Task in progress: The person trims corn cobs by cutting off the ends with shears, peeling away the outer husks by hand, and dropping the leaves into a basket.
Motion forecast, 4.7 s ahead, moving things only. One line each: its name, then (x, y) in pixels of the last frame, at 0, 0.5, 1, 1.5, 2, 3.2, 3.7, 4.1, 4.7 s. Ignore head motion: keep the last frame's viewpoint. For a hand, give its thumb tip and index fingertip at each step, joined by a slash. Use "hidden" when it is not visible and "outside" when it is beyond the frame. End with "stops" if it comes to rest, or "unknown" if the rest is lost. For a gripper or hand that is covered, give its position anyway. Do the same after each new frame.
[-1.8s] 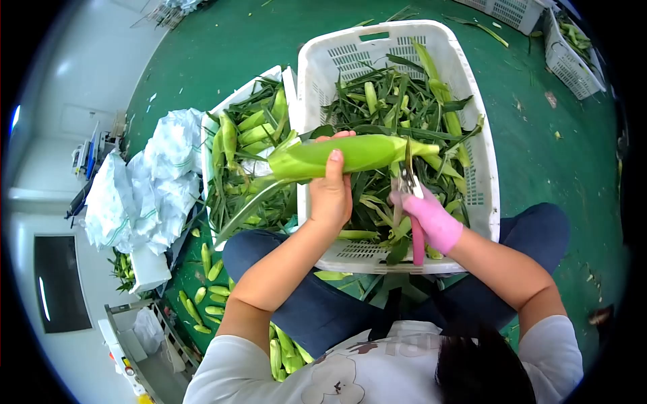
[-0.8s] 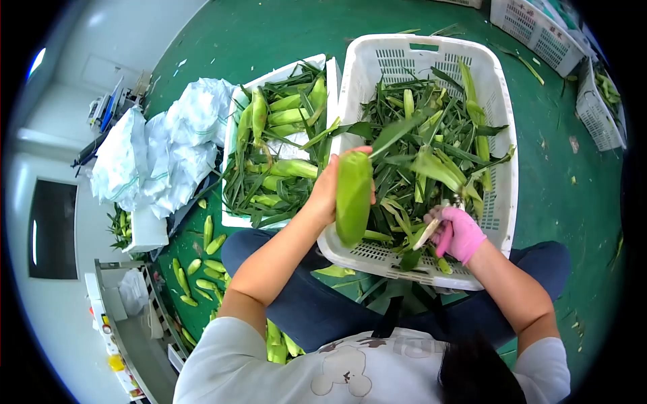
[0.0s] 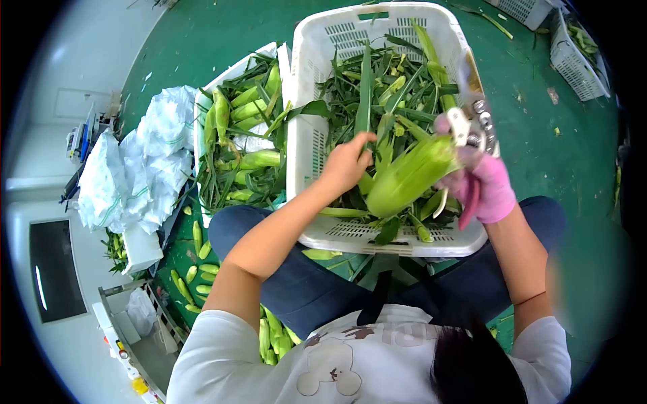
pruning shears with pink handle: (472, 131) (439, 147) (466, 120) (376, 230) (389, 187) (410, 144) (432, 140) (392, 165) (413, 171)
green ear of corn: (412, 175) (404, 155) (409, 149) (205, 158) hidden hidden hidden hidden hidden
green ear of corn: (221, 113) (221, 113) (221, 113) (221, 113) (221, 113) (351, 152) (341, 163) (352, 149) (353, 179)
left hand: (371, 156)/(374, 141) (404, 152)/(385, 170) (340, 136)/(378, 173) (200, 173)/(222, 163) (179, 307)/(184, 302) (341, 187)/(327, 161) (323, 180)/(327, 148) (330, 146)/(320, 124) (356, 178)/(373, 183)
right hand: (462, 158)/(436, 128) (418, 164)/(413, 137) (456, 131)/(434, 110) (385, 237)/(356, 214) (398, 160)/(385, 174) (407, 174)/(410, 127) (422, 157)/(422, 151) (369, 193)/(378, 161) (406, 202)/(401, 162)

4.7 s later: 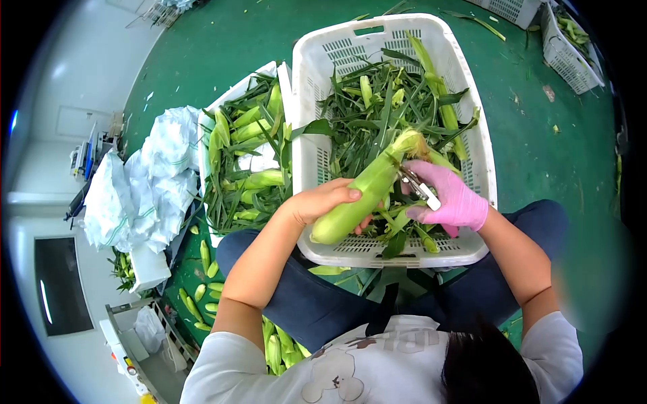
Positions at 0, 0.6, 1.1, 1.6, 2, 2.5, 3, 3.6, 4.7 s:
pruning shears with pink handle: (417, 186) (400, 187) (396, 180) (408, 167) (411, 154) (463, 119) (401, 153) (448, 119) (431, 123)
green ear of corn: (359, 197) (347, 207) (312, 212) (368, 219) (363, 205) (263, 184) (362, 198) (205, 340) hidden
left hand: (362, 197)/(379, 200) (337, 209)/(368, 199) (282, 183)/(341, 193) (353, 179)/(392, 207) (348, 176)/(379, 191) (241, 171)/(270, 160) (368, 206)/(363, 180) (212, 345)/(200, 345) (277, 113)/(291, 110)
right hand: (411, 217)/(404, 178) (395, 217)/(387, 202) (380, 204)/(378, 186) (396, 170)/(398, 141) (395, 176)/(395, 156) (453, 124)/(452, 95) (385, 182)/(386, 167) (434, 133)/(434, 127) (426, 143)/(416, 130)

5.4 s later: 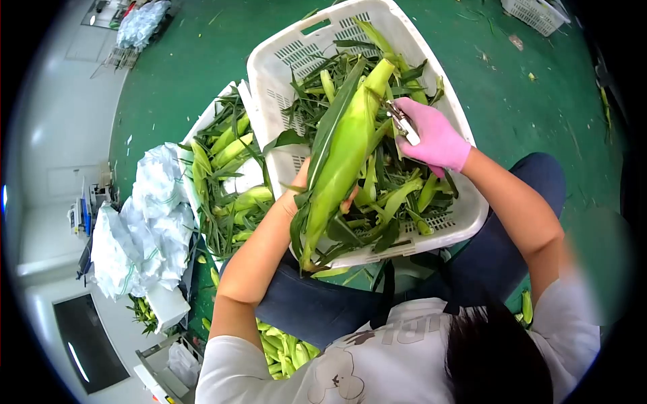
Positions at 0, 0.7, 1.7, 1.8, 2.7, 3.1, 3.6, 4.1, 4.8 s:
pruning shears with pink handle: (401, 123) (429, 86) (376, 151) (366, 163) (383, 139) (386, 142) (376, 168) (391, 146) (397, 129)
green ear of corn: (344, 157) (387, 147) (320, 152) (321, 154) (316, 152) (320, 155) (342, 148) (326, 149) (357, 165)
left hand: (327, 146)/(363, 161) (287, 142)/(294, 137) (296, 157)/(248, 130) (310, 144)/(329, 135) (320, 184)/(309, 137) (324, 185)/(317, 142) (365, 175)/(342, 134) (346, 175)/(329, 138) (370, 182)/(354, 144)
right hand: (404, 138)/(397, 113) (413, 87)/(412, 92) (369, 186)/(366, 162) (359, 197)/(359, 170) (391, 173)/(379, 155) (386, 174)/(380, 168) (371, 197)/(371, 178) (382, 181)/(373, 168) (386, 166)/(369, 144)

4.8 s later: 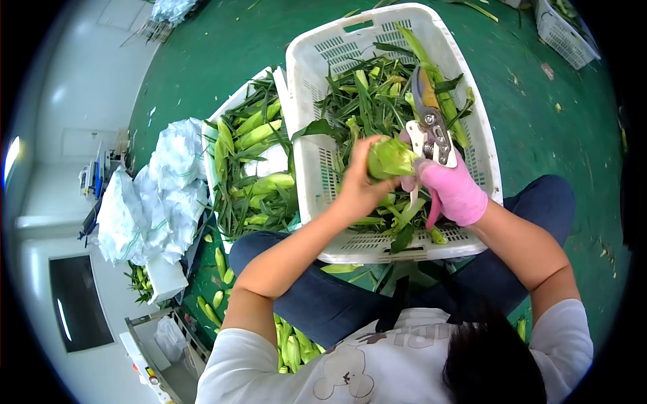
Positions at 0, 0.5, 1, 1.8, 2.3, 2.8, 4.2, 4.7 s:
pruning shears with pink handle: (433, 133) (436, 136) (435, 139) (435, 167) (378, 163) (418, 134) (411, 137) (426, 123)
green ear of corn: (390, 162) (397, 161) (402, 186) (262, 402) hidden hidden hidden hidden
green ear of corn: (271, 184) (271, 184) (271, 184) (271, 184) (271, 184) (273, 183) (358, 170) (386, 153)
left hand: (396, 182)/(387, 143) (387, 160)/(392, 176) (375, 167)/(414, 190) (259, 392)/outside (242, 193)/(246, 182) (268, 195)/(264, 177) (362, 178)/(362, 157) (391, 197)/(369, 144)
right hand: (418, 166)/(404, 143) (423, 167)/(411, 140) (428, 172)/(407, 144) (427, 146)/(411, 144) (379, 155)/(371, 169) (426, 132)/(406, 143) (416, 153)/(419, 145) (412, 138)/(403, 128)

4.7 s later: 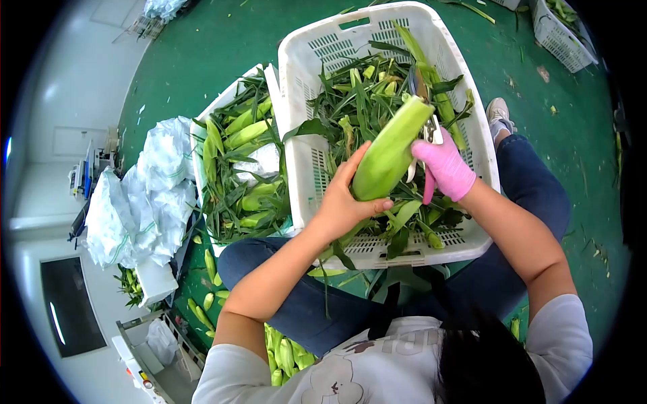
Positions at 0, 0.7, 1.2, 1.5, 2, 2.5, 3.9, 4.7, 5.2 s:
pruning shears with pink handle: (429, 126) (422, 147) (414, 145) (438, 130) (414, 165) (431, 140) (404, 170) (400, 157) (407, 181)
green ear of corn: (386, 157) (374, 181) (319, 143) (298, 125) (355, 188) (371, 170) (233, 376) hidden hidden
green ear of corn: (259, 196) (259, 196) (259, 196) (259, 196) (259, 196) (259, 196) (259, 196) (261, 196) (301, 179)
left hand: (389, 202)/(367, 146) (352, 209)/(350, 133) (299, 145)/(318, 125) (296, 130)/(303, 131) (358, 178)/(362, 179) (374, 198)/(366, 155) (236, 376)/(225, 376) (250, 210)/(248, 188) (258, 161)/(306, 156)
right hand: (413, 141)/(403, 130) (425, 162)/(402, 152) (404, 173)/(386, 155) (422, 144)/(426, 123) (414, 193)/(406, 148) (421, 165)/(411, 156) (416, 152)/(392, 173) (414, 151)/(390, 162) (403, 214)/(389, 169)

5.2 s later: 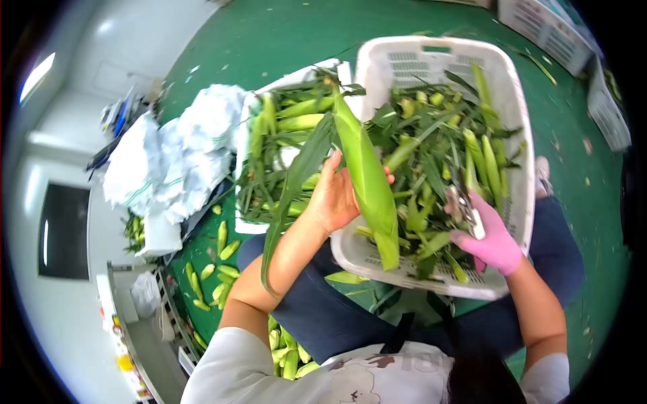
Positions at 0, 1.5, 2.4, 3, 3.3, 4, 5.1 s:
pruning shears with pink handle: (466, 210) (469, 230) (451, 210) (438, 250) (459, 250) (465, 204) (488, 194)
green ear of corn: (366, 180) (402, 231) (399, 169) (387, 183) (354, 207) (413, 216) (454, 214)
left hand: (334, 149)/(379, 159) (405, 226)/(421, 237) (386, 154)/(397, 149) (342, 146)/(383, 149) (330, 159)/(373, 156) (406, 232)/(417, 200) (451, 208)/(436, 213)
right hand: (456, 239)/(453, 195) (475, 266)/(453, 236) (440, 216)/(430, 214) (430, 279)/(415, 256) (472, 277)/(430, 260) (445, 224)/(440, 211) (474, 215)/(468, 194)

